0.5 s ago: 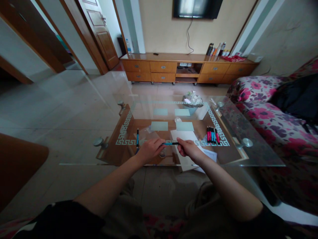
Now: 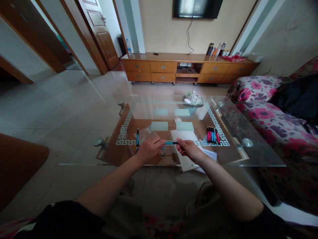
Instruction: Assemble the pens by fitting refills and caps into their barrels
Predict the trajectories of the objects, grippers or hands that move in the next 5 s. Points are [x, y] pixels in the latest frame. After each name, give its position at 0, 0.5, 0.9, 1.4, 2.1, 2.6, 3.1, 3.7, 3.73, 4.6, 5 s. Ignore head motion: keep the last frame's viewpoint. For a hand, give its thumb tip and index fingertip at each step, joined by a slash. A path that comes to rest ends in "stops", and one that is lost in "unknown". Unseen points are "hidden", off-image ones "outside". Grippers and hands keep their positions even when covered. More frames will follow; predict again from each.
black pen tip section: [176, 143] [175, 143] [174, 143] [172, 144] [170, 145] [172, 144] [171, 141] [176, 138] [176, 138] [182, 140] hidden
right hand: [177, 138]/[178, 148] [176, 139]/[176, 148] [176, 139]/[175, 147] [173, 144]/[173, 146] [173, 144]/[173, 146] [174, 141]/[175, 149] [175, 141]/[174, 140] [180, 137]/[180, 135] [181, 137]/[180, 135] [174, 142]/[173, 139] [179, 138]/[180, 138]

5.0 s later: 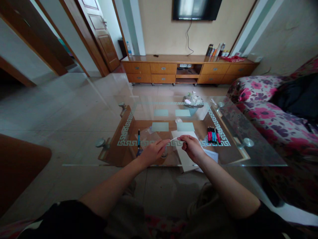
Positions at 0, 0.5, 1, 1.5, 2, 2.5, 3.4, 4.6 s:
blue pen barrel: hidden [168, 144] [162, 153] [161, 152] [160, 150] [154, 144] [154, 142] [154, 148]
thin white pen refill: [173, 139] [175, 140] [180, 140] [182, 143] [181, 142] hidden hidden hidden
left hand: [165, 147]/[170, 140] [170, 146]/[173, 142] [167, 147]/[168, 146] [164, 147]/[167, 148] [163, 146]/[164, 143] [157, 141]/[159, 140] stops
right hand: [180, 138]/[181, 138] [173, 141]/[173, 142] [184, 134]/[185, 137] [184, 143]/[184, 145] [184, 143]/[184, 145] [183, 143]/[184, 145] [184, 141]/[184, 142] [193, 141]/[192, 137]

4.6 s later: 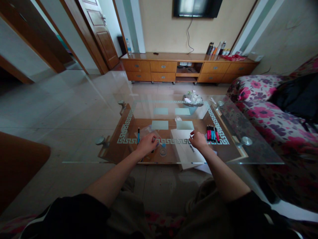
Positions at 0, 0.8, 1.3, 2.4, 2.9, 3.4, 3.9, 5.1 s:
blue pen barrel: [153, 146] hidden hidden [153, 146] [160, 140] [166, 141] [168, 142] [165, 143]
left hand: [156, 140]/[157, 139] [164, 139]/[164, 140] [168, 144]/[166, 141] [156, 139]/[155, 136] [161, 141]/[162, 137] [165, 138]/[164, 136] [169, 144]/[169, 140] [166, 141]/[165, 135]
right hand: [192, 139]/[191, 135] [177, 138]/[176, 136] [170, 142]/[168, 142] [176, 135]/[176, 135] [175, 136]/[175, 135] [175, 136]/[174, 136] [172, 138]/[171, 137] [180, 132]/[178, 130]

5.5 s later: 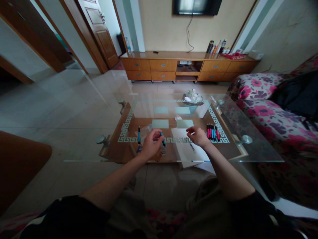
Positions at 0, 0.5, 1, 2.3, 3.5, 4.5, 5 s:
blue pen barrel: [163, 139] [162, 140] [164, 141] [167, 142] [167, 142] [164, 146] [161, 145]
thin white pen refill: hidden hidden [190, 135] [176, 134] [173, 138] [169, 144] hidden
left hand: [163, 137]/[163, 133] [163, 136]/[160, 132] [165, 139]/[163, 134] [169, 146]/[170, 141] [169, 144]/[171, 141] [170, 146]/[170, 146] [166, 143]/[166, 144]
right hand: [189, 134]/[187, 132] [185, 142]/[182, 140] [185, 145]/[182, 143] [176, 132]/[176, 133] [173, 137]/[173, 138] [170, 144]/[170, 146] [188, 135]/[187, 135]

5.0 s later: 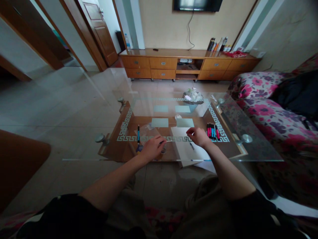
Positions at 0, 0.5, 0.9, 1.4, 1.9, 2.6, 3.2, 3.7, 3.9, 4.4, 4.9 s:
right hand: [188, 134]/[187, 134] [188, 138]/[185, 136] [187, 139]/[186, 137] [177, 135]/[178, 134] [175, 137]/[176, 136] [175, 138]/[174, 137] [172, 142]/[172, 141] [171, 145]/[171, 145] [171, 145]/[171, 145] [172, 147]/[170, 143] [192, 136]/[192, 133]

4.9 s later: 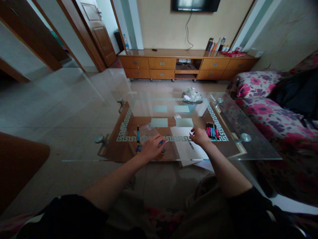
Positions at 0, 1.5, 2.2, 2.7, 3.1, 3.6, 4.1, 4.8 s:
black pen tip section: [191, 135] [174, 134] [173, 134] [171, 137] [170, 139] stops
right hand: [191, 135]/[192, 132] [178, 132]/[179, 131] [177, 133]/[179, 131] [176, 135]/[177, 133] [174, 139]/[175, 136] [174, 138]/[174, 139] [173, 139]/[175, 145] [173, 138]/[177, 148]

